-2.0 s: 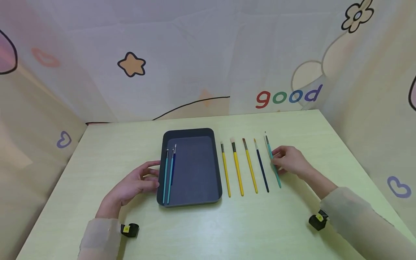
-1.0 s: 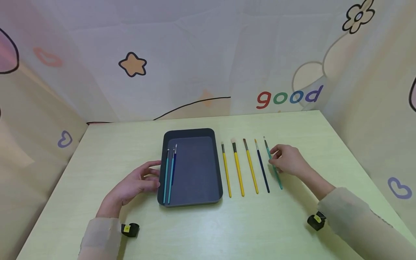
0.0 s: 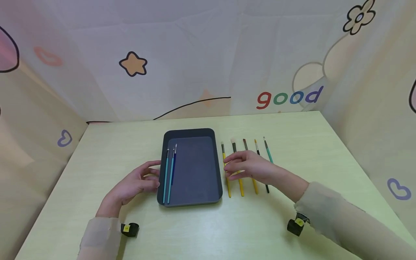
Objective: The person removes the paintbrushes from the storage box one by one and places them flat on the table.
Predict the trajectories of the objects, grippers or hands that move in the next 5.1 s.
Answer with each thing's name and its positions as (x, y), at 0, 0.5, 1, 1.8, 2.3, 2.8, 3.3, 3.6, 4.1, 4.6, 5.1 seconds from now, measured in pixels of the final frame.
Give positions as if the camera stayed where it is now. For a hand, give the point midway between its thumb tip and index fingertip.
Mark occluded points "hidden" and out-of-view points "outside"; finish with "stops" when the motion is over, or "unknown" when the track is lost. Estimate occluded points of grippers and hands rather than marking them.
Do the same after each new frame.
teal paintbrush: (171, 177) (171, 177) (171, 177) (168, 177) (166, 176) (165, 175) (168, 175) (170, 173) (175, 171) (187, 172) (198, 172)
right hand: (227, 163) (211, 165) (198, 171) (177, 167) (171, 170) (170, 171) (172, 170) (173, 168) (178, 167) (189, 167) (200, 167)

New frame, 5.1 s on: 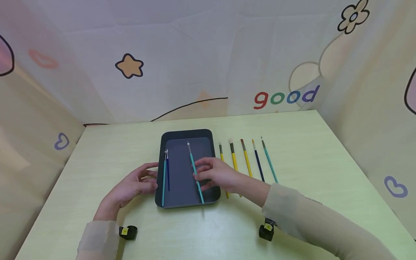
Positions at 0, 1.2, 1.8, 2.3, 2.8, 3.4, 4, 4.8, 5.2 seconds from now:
teal paintbrush: (196, 173) (240, 161) (259, 158) (271, 155) (279, 159) stops
right hand: (198, 168) (239, 157) (258, 153) (270, 153) (279, 157) (280, 159) (276, 154) (244, 151) (230, 152)

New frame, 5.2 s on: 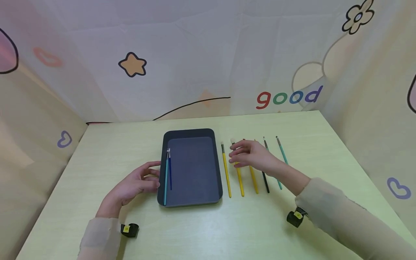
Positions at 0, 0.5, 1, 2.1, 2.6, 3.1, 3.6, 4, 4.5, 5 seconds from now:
teal paintbrush: (166, 178) (166, 178) (166, 178) (166, 178) (166, 177) (165, 176) (166, 176) (170, 176) (178, 175) (189, 174)
right hand: (232, 152) (212, 156) (196, 161) (174, 167) (172, 164) (169, 170) (169, 170) (173, 170) (180, 168) (191, 167)

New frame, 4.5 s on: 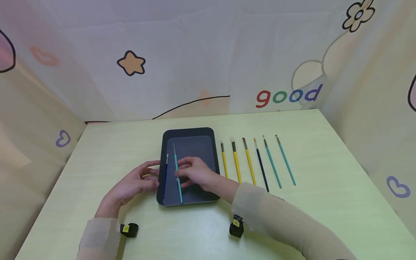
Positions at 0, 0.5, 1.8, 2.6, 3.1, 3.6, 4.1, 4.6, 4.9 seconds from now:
teal paintbrush: (177, 174) (188, 173) (241, 163) (276, 152) (289, 151) (296, 157) (297, 161) stops
right hand: (180, 167) (190, 166) (239, 156) (270, 146) (283, 145) (290, 151) (292, 155) stops

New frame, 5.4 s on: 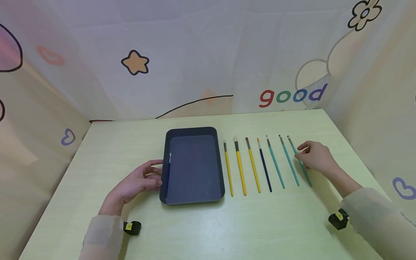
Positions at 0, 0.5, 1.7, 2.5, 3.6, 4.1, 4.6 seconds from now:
right hand: (292, 152) (270, 148) (214, 163) (190, 171) (175, 169) (172, 172) (170, 177)

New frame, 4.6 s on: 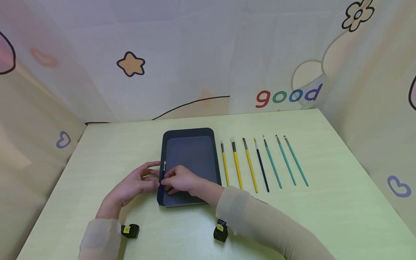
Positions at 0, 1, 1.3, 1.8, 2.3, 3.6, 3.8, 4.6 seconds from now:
short blue paintbrush: (162, 183) (165, 179) (168, 178) (175, 177) (184, 175) (247, 156) (255, 155) (284, 152)
right hand: (167, 178) (168, 174) (171, 174) (177, 170) (187, 169) (245, 149) (252, 147) (278, 144)

